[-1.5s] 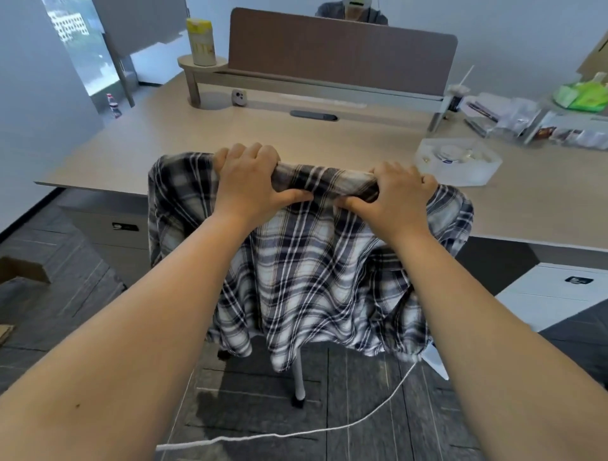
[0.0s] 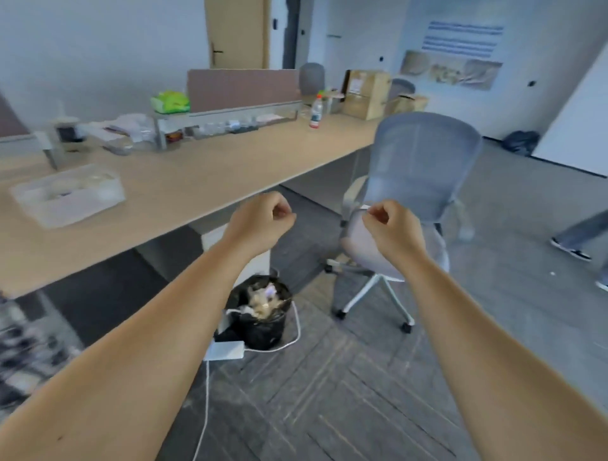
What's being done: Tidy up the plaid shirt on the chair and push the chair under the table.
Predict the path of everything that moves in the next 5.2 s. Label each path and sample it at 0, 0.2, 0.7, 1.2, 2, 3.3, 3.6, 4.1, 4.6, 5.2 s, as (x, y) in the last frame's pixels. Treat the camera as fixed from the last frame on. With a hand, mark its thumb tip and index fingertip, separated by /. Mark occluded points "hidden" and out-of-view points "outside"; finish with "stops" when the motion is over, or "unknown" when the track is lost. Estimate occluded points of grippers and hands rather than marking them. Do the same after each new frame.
grey mesh office chair: (404, 214) (404, 214) (404, 214) (404, 214) (404, 214) (404, 214) (424, 215) (429, 208) (426, 213) (418, 216)
left hand: (293, 211)/(289, 211) (381, 200)/(376, 198) (456, 174)/(451, 175) (484, 172)/(479, 173) (469, 194)/(463, 196) (481, 194)/(471, 198) (507, 162)/(498, 164) (511, 145)/(499, 143) (504, 151)/(496, 152) (489, 150)/(481, 152)
right hand: (366, 210)/(364, 211) (448, 211)/(442, 213) (505, 190)/(500, 192) (529, 180)/(524, 183) (492, 179)/(491, 180) (506, 181)/(500, 185) (527, 153)/(522, 156) (523, 136)/(522, 137) (502, 139)/(492, 131) (498, 144)/(494, 144)

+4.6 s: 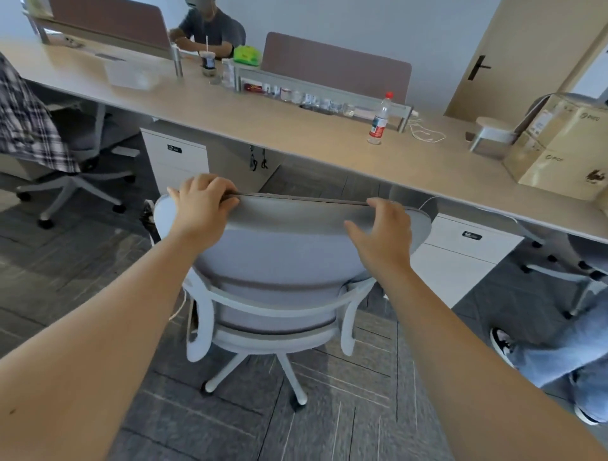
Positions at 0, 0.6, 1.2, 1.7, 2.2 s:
grey mesh office chair: (280, 280) (269, 272) (306, 239) (314, 208) (317, 195)
left hand: (227, 194)/(229, 189) (246, 188)/(226, 177) (307, 152)/(286, 148) (329, 129)/(311, 127) (331, 114)/(316, 110)
right hand: (347, 216)/(368, 196) (279, 197)/(309, 208) (333, 159)/(354, 168) (353, 131)/(370, 140) (350, 117)/(366, 125)

